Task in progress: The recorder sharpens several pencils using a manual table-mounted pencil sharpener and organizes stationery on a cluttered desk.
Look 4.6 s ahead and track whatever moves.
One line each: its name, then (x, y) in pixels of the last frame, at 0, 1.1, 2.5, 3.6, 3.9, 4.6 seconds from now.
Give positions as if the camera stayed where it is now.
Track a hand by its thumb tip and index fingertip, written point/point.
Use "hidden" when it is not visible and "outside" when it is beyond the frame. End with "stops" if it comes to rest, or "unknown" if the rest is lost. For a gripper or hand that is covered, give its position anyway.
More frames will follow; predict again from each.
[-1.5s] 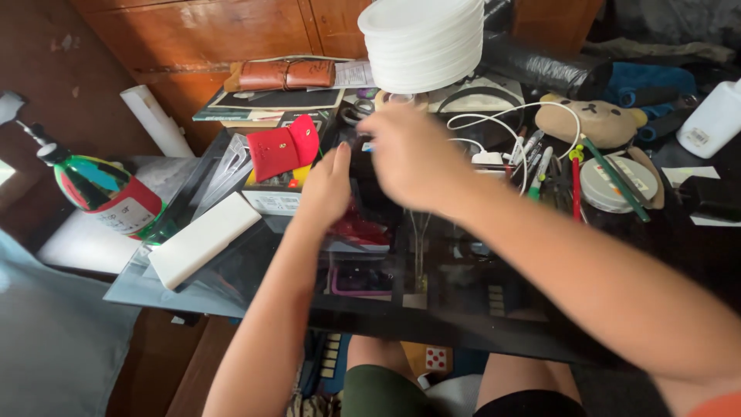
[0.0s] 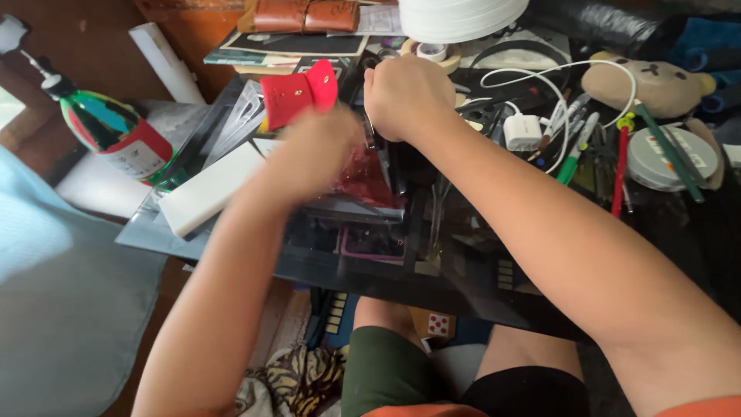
black pencil: hidden hidden (571, 141) (502, 135) (495, 132) (495, 125)
left hand: (350, 143)/(355, 151) (346, 101)/(343, 121) (458, 105)/(442, 85) (456, 114)/(445, 96) stops
right hand: (368, 73)/(387, 93) (369, 79)/(391, 100) (561, 117)/(548, 108) (517, 149)/(510, 137) (502, 146)/(496, 134) (484, 128)/(474, 139)

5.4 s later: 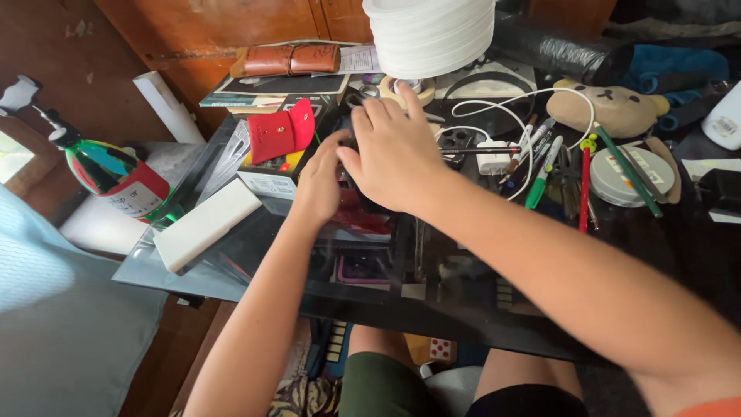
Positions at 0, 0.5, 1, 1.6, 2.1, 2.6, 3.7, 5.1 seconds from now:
black hand-crank pencil sharpener: (365, 191) (378, 187) (377, 188) (377, 182) (376, 177) (381, 168) (371, 166) (371, 166)
black pencil: (475, 151) (475, 151) (475, 151) (475, 151) (475, 151) hidden (598, 196) (544, 150)
red pencil: (585, 189) (585, 189) (585, 189) (585, 189) (585, 189) (585, 189) (585, 189) (556, 157)
left hand: (332, 148)/(344, 134) (322, 181)/(325, 167) (341, 212)/(340, 219) (324, 149)/(323, 147) (321, 141)/(320, 139) (328, 170)/(317, 166) (486, 147)/(489, 119) (552, 160)/(564, 160)
right hand: (344, 150)/(355, 123) (352, 130)/(362, 131) (351, 129)/(360, 130) (352, 128)/(361, 129) (346, 129)/(356, 131) (375, 110)/(373, 96) (629, 185)/(624, 173) (600, 138)/(622, 153)

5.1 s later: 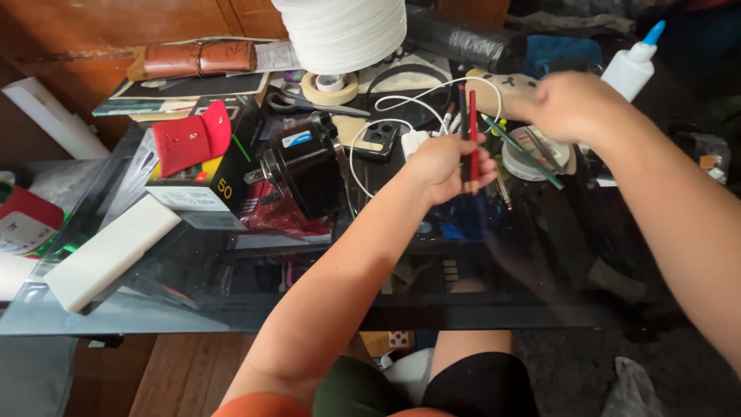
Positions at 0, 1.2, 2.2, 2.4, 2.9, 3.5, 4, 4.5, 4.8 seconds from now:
black pencil: (464, 133) (681, 26) hidden hidden (680, 36) stops
red pencil: (474, 139) (687, 28) hidden hidden (674, 48) stops
green pencil: (523, 152) (740, 27) hidden hidden (675, 56) stops
craft knife with lime-green end: (498, 124) (498, 124) (498, 124) (498, 124) (498, 124) (487, 151) (553, 82) outside (689, 34)
slim silver metal tool: (501, 189) (501, 189) (501, 189) (501, 189) (501, 189) (501, 189) (501, 189) (528, 107) (547, 52)
dark-handled metal tool: hidden hidden (479, 197) (479, 197) (479, 197) (479, 197) (479, 197) (528, 103) (563, 36)
left hand: (473, 142)/(483, 142) (666, 68)/(687, 65) (601, 20)/(605, 7) (588, 26)/(589, 16) (536, 50)/(537, 40) (451, 162)/(444, 155) (497, 168)/(470, 165) (489, 176)/(478, 175) (553, 56)/(546, 79)
right hand: (511, 118)/(530, 130) outside (642, 38)/(651, 47) (642, 30)/(646, 49) outside (500, 172)/(480, 147) (568, 101)/(567, 79) outside (706, 29)/(712, 30)

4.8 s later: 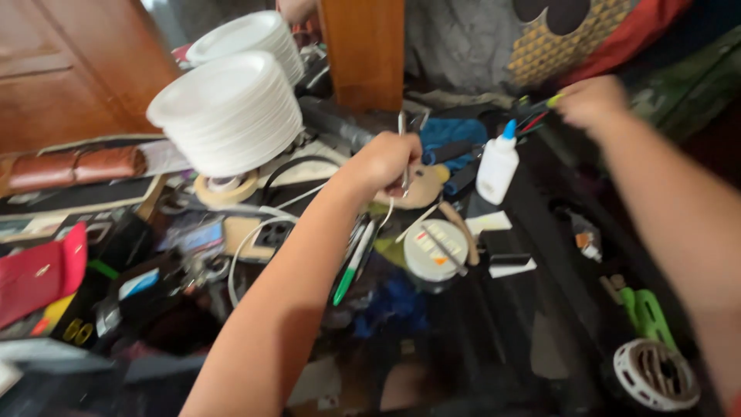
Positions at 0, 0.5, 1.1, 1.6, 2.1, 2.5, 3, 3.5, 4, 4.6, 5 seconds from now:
green-capped marker: (353, 263) hidden hidden hidden hidden hidden hidden (369, 241) (397, 258) (389, 235) (408, 234)
slim silver metal tool: (403, 151) (468, 96) (523, 56) hidden hidden hidden hidden hidden hidden hidden hidden
dark-handled metal tool: (417, 133) (470, 112) (480, 99) (495, 87) (519, 55) (519, 115) hidden hidden hidden hidden hidden
thin black pen: hidden hidden hidden hidden hidden hidden hidden hidden hidden (414, 371) (442, 253)
dark green drawing pencil: hidden hidden hidden hidden hidden hidden hidden (386, 214) (409, 215) (389, 208) (406, 203)
left hand: (416, 148)/(416, 167) (473, 92)/(472, 101) (485, 77)/(485, 101) (494, 88)/(504, 101) (510, 86)/(510, 91) (472, 85)/(458, 91) (368, 247)/(362, 240) (385, 241)/(398, 253) (393, 234)/(430, 247) (389, 232)/(412, 239) (401, 225)/(427, 232)
right hand: (554, 102)/(559, 101) (506, 109)/(508, 90) (538, 58)/(540, 50) (519, 129)/(529, 113) (516, 65)/(538, 38) (521, 106)/(522, 103) (535, 56)/(530, 51) (414, 199)/(406, 190) (433, 210)/(419, 195) (420, 385)/(418, 370) (458, 254)/(445, 254)

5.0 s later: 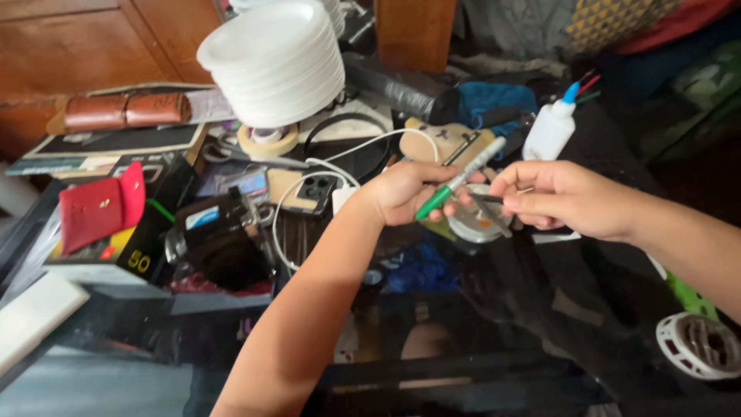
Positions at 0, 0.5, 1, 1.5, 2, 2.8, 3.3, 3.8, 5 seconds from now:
black hand-crank pencil sharpener: (220, 240) (220, 240) (220, 240) (220, 240) (220, 240) (220, 240) (233, 241) (230, 241) (232, 221)
green-capped marker: (460, 180) (501, 155) (589, 38) (570, 99) hidden hidden hidden hidden hidden
thin black pen: (496, 199) (570, 136) (653, 11) hidden hidden hidden hidden hidden hidden
dark green drawing pencil: (461, 148) (514, 113) (498, 28) (490, 22) (547, 61) (391, 176) (345, 168) (302, 190) hidden
left hand: (454, 170)/(479, 179) (493, 129)/(518, 154) (506, 54)/(530, 62) (495, 47)/(514, 56) (545, 57)/(582, 93) (197, 148)/(206, 149) (268, 180)/(238, 166) (266, 188)/(243, 179) (191, 194)/(195, 190)
right hand: (513, 200)/(497, 201) (572, 147)/(560, 137) (638, 25)/(631, 22) (561, 80)/(566, 75) (587, 5)/(551, 19) (419, 168)/(422, 164) (346, 175)/(345, 181) (321, 191)/(321, 198) (204, 239)/(184, 177)

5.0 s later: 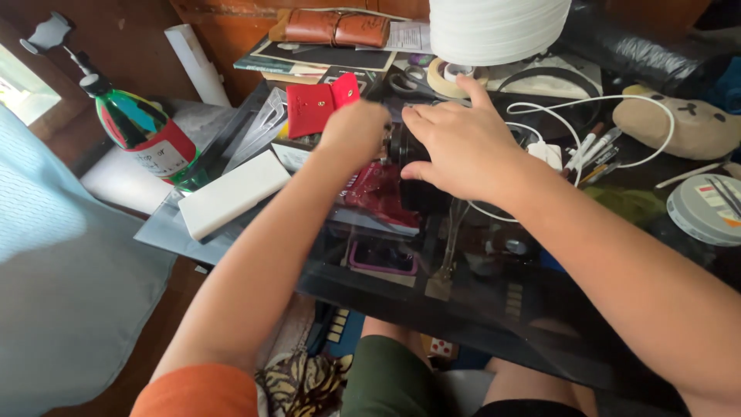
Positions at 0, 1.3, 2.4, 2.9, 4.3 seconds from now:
black hand-crank pencil sharpener: (423, 168) (420, 163) (429, 180) (436, 160) (436, 160)
dark green drawing pencil: hidden hidden (504, 126) outside hidden
left hand: (381, 132)/(383, 129) (376, 180)/(370, 173) (476, 129)/(460, 109) (659, 120)/(653, 96) outside/(733, 75)
right hand: (405, 177)/(407, 111) (411, 168)/(401, 107) (530, 132)/(523, 119) outside outside

